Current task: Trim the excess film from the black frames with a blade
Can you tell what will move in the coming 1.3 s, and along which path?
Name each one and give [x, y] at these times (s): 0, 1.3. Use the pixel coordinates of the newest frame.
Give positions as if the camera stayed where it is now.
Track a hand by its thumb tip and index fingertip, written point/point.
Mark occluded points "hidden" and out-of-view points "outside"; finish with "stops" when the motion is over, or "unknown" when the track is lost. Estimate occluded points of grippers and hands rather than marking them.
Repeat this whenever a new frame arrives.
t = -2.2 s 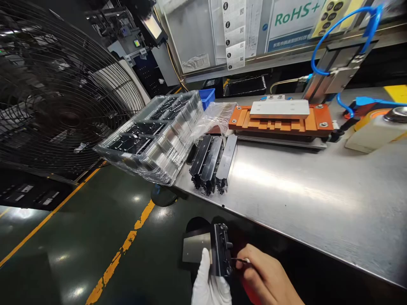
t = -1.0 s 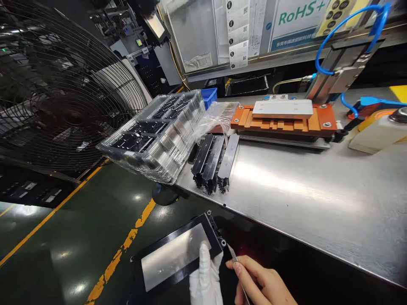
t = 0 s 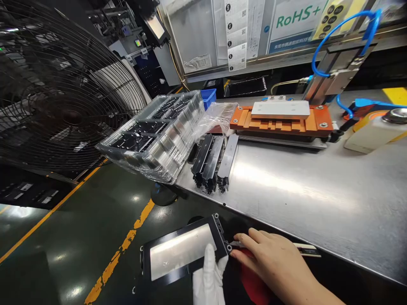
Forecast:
black plastic frame with film: [184, 252] [195, 235]
metal trimming blade: [240, 245] [289, 239]
left hand: [222, 261]/[212, 251] [216, 245]/[220, 244]
right hand: [235, 248]/[237, 242] [230, 269]/[246, 261]

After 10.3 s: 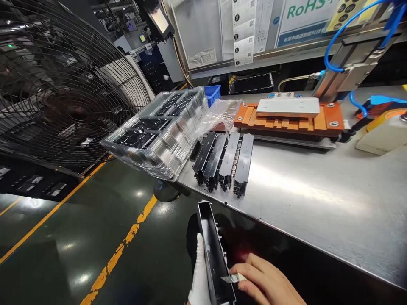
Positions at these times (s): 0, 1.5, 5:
black plastic frame with film: [215, 254] [229, 259] [188, 232]
metal trimming blade: [235, 278] [240, 256] [234, 256]
left hand: [205, 234]/[217, 231] [217, 246]/[233, 251] [174, 234]/[185, 219]
right hand: [238, 278]/[230, 274] [246, 261]/[239, 257] [240, 265]/[231, 247]

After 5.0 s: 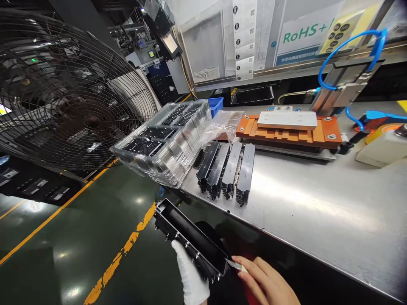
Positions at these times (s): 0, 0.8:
metal trimming blade: [237, 266] [250, 225]
right hand: [244, 275]/[234, 257] [258, 238]/[248, 224]

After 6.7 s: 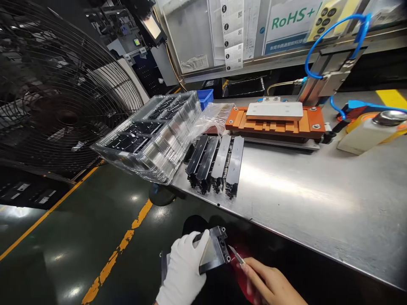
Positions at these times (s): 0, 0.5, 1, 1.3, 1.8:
black plastic frame with film: [197, 257] [195, 257] [195, 260] [194, 262] [192, 265]
metal trimming blade: [238, 257] [235, 265] [238, 259] [239, 257] [236, 264]
left hand: [194, 262]/[207, 231] [193, 261]/[211, 232] [195, 264]/[212, 235] [193, 267]/[212, 237] [187, 275]/[215, 248]
right hand: [241, 263]/[242, 282] [230, 264]/[231, 281] [240, 258]/[229, 253] [247, 262]/[235, 247] [246, 262]/[232, 250]

